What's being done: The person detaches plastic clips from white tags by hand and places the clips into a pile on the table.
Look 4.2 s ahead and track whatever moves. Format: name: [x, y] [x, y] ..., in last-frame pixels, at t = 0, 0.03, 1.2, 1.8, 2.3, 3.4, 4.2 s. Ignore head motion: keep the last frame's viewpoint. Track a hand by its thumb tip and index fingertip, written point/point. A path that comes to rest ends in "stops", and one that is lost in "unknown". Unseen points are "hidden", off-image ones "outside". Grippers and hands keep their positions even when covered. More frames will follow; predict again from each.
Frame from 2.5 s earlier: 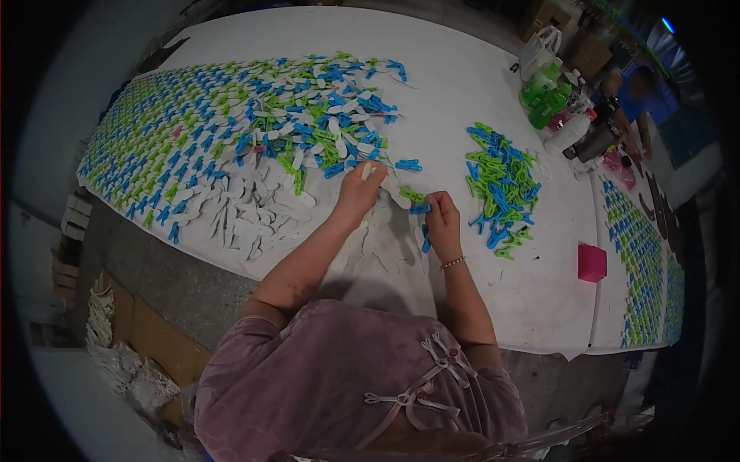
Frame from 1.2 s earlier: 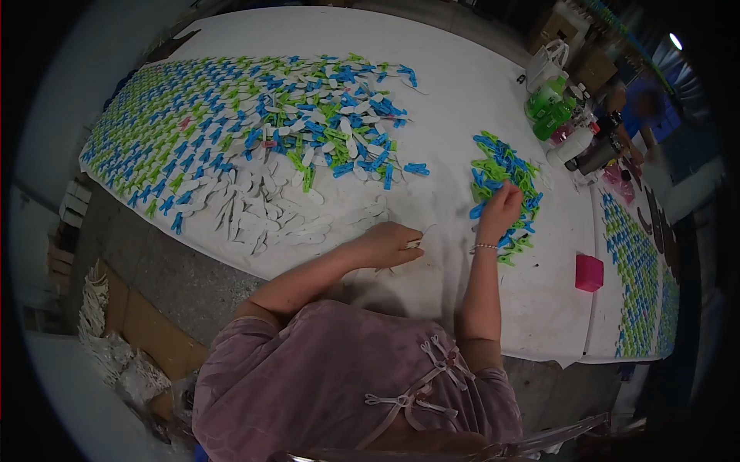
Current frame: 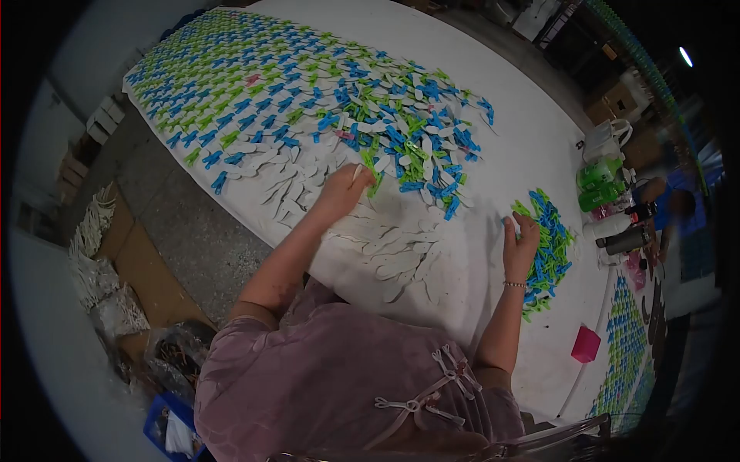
green plastic clip: [375, 185] [375, 185] [400, 204] hidden hidden hidden hidden
green plastic clip: hidden hidden [447, 216] [523, 216] hidden hidden hidden
bunch of blue and green clips: hidden hidden hidden [453, 205] [453, 184] [455, 234] [483, 231]
left hand: [369, 174]/[369, 182] [368, 172]/[365, 175] [387, 228]/[384, 217] [402, 249]/[404, 240] [406, 238]/[403, 226] [446, 214]/[439, 220] [442, 248]/[430, 246]
right hand: [513, 219]/[518, 214] [505, 218]/[510, 212] [454, 206]/[455, 201] [516, 221]/[532, 208] [447, 200]/[447, 185] [454, 219]/[454, 217] [492, 217]/[490, 221]

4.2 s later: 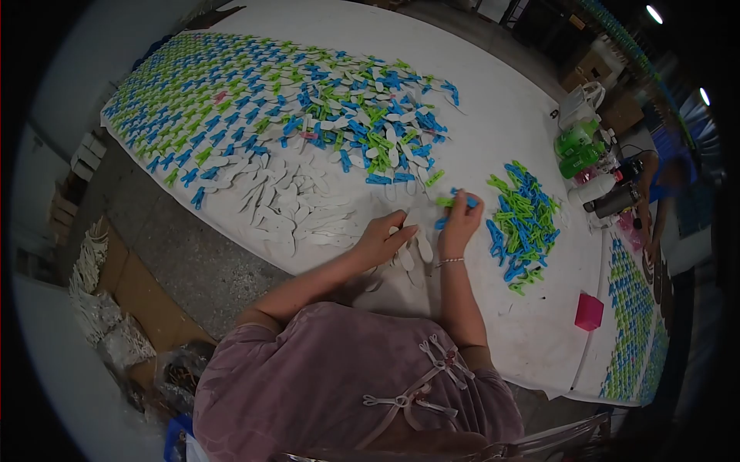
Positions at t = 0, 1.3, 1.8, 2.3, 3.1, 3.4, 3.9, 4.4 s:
bunch of green clips: hidden [431, 200] [410, 215] [419, 197] [427, 200] [461, 197] [460, 205] [419, 237]
white tag: hidden hidden hidden [398, 183] [388, 181] [393, 183] [393, 192] [390, 197]
left hand: [413, 229]/[402, 229] [399, 191]/[389, 172] [410, 191]/[405, 192] [406, 189]/[405, 186] [399, 180]/[397, 173] [406, 185]/[407, 181] [410, 196]/[409, 194] [405, 204]/[404, 210]
right hand: [461, 191]/[461, 196] [438, 190]/[436, 179] [422, 200]/[419, 186] [413, 196]/[418, 184] [434, 188]/[434, 193] [480, 188]/[470, 192] [476, 189]/[465, 192] [412, 218]/[408, 221]

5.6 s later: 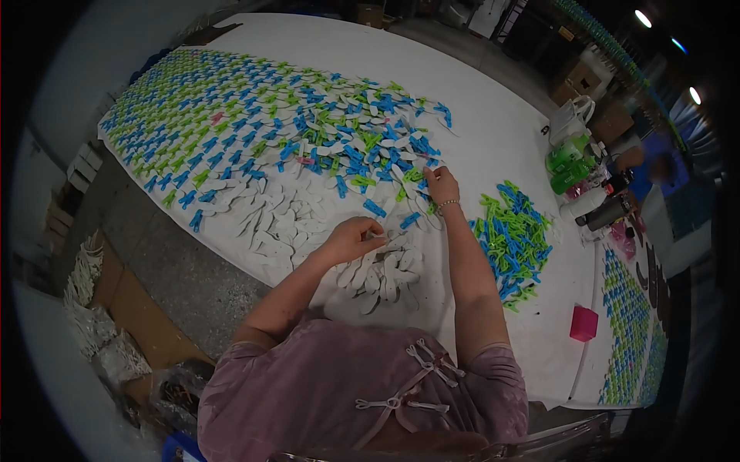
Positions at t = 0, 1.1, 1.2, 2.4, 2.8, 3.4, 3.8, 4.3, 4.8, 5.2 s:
bunch of blue and green clips: [428, 179] [414, 219] [426, 217] hidden hidden hidden hidden hidden hidden hidden
bunch of blue clips: hidden hidden hidden [397, 218] [378, 204] [386, 218] [409, 225] [382, 203] [397, 215] [512, 203]
left hand: [383, 243]/[380, 232] [407, 205]/[403, 206] [403, 205]/[402, 204] [368, 220]/[361, 209] [373, 232]/[376, 213] [386, 217]/[378, 217] [390, 211]/[382, 219] [381, 229]/[372, 223] [394, 211]/[384, 214] [394, 240]/[382, 241]
right hand: [426, 170]/[436, 178] [429, 202]/[423, 211] [442, 201]/[433, 210] [395, 226]/[396, 209] [384, 212]/[381, 198] [387, 216]/[388, 213] [410, 213]/[414, 215] [383, 208]/[378, 197] [398, 206]/[400, 202] [507, 202]/[511, 206]

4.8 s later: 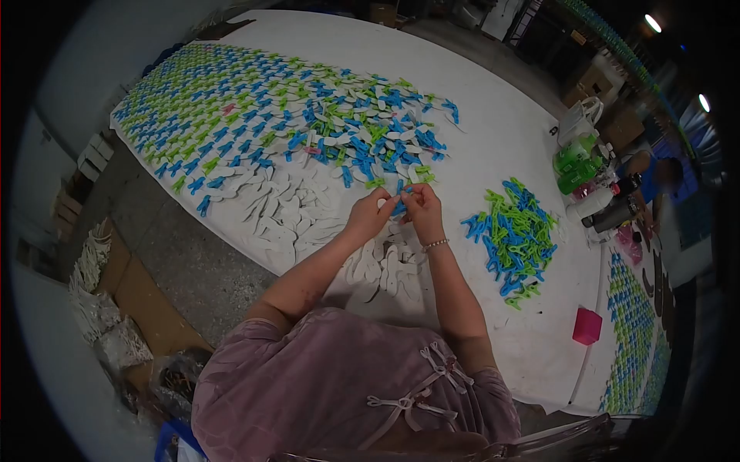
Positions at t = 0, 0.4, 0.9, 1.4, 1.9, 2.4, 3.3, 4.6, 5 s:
bunch of blue clips: [400, 204] [516, 198] hidden hidden hidden hidden hidden hidden hidden
bunch of blue and green clips: hidden [366, 182] [361, 182] [360, 177] [366, 189] [392, 202] [492, 199] hidden hidden
bunch of green clips: [424, 174] [424, 174] [424, 174] [424, 174] [424, 174] [424, 174] [424, 174] [396, 213] [402, 216]
left hand: [397, 200]/[387, 203] [396, 228]/[384, 229] [366, 206]/[360, 208] [350, 188]/[348, 192] [360, 189]/[358, 195] [354, 183]/[350, 197] [365, 193]/[361, 204] [382, 183]/[386, 190] [399, 197]/[393, 190]
right hand: [401, 195]/[403, 192] [511, 196]/[515, 201] [364, 190]/[360, 170] [362, 185]/[365, 177] [365, 202]/[368, 195] [398, 193]/[399, 192] [487, 189]/[495, 190] [397, 216]/[397, 203] [402, 213]/[401, 200]

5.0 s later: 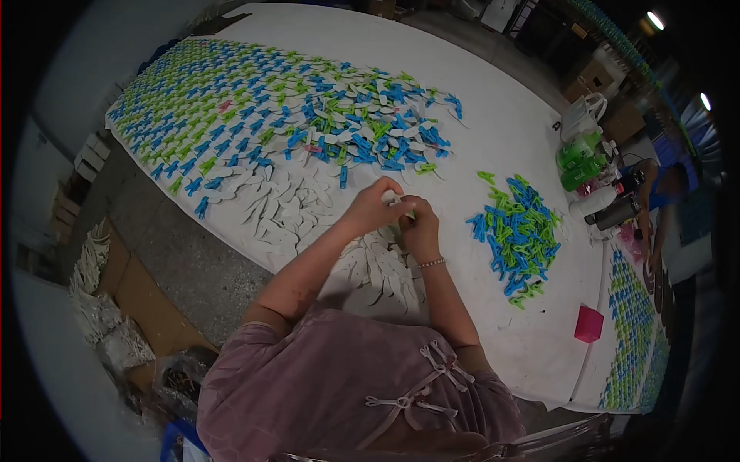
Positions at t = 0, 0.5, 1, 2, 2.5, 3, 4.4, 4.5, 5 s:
bunch of green clips: [406, 216] [502, 194] hidden hidden hidden hidden hidden hidden hidden
bunch of blue and green clips: hidden hidden [395, 144] [437, 167] [412, 200] [415, 208] [527, 214] hidden hidden
white tag: hidden hidden hidden [429, 144] [392, 176] [398, 187] hidden hidden hidden
left hand: [404, 198]/[398, 191] [397, 229]/[392, 228] [395, 207]/[389, 207] [387, 188]/[385, 183] [400, 183]/[401, 188] [403, 191]/[398, 198] [399, 212]/[391, 203] [372, 254]/[372, 231] outside
right hand: [406, 214]/[406, 200] [506, 204]/[512, 185] [392, 167]/[383, 136] [440, 168]/[446, 157] [428, 192]/[416, 178] [435, 188]/[421, 196] [533, 204]/[532, 207] [515, 200]/[517, 199] [396, 188]/[392, 174]

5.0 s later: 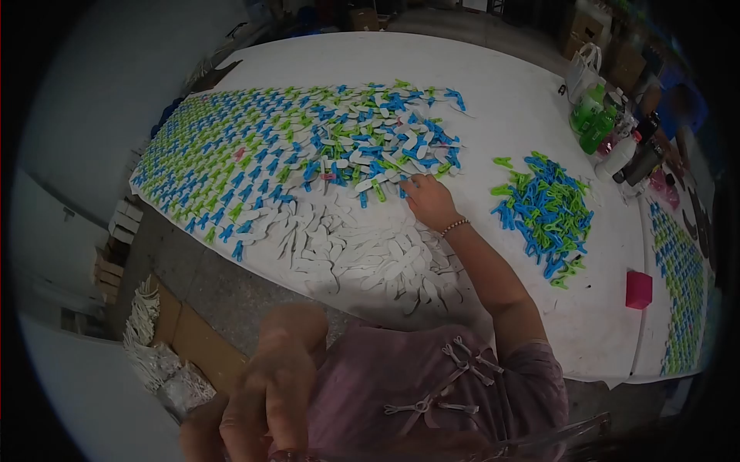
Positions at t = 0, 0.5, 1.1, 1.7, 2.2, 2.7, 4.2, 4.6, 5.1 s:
bunch of blue clips: [406, 188] [410, 184] [435, 205] [438, 228] hidden hidden hidden hidden hidden
left hand: outside outside [280, 393]/[329, 374] [433, 228]/[418, 239] [410, 235]/[399, 238] [387, 217]/[383, 222] [417, 230]/[409, 228] stops
right hand: [412, 196]/[405, 184] [420, 187]/[409, 179] [444, 201]/[434, 193] [446, 195]/[438, 209] [402, 204]/[390, 191] [399, 175]/[393, 171] [366, 188]/[371, 165] [374, 182]/[372, 167] [373, 182]/[379, 173]

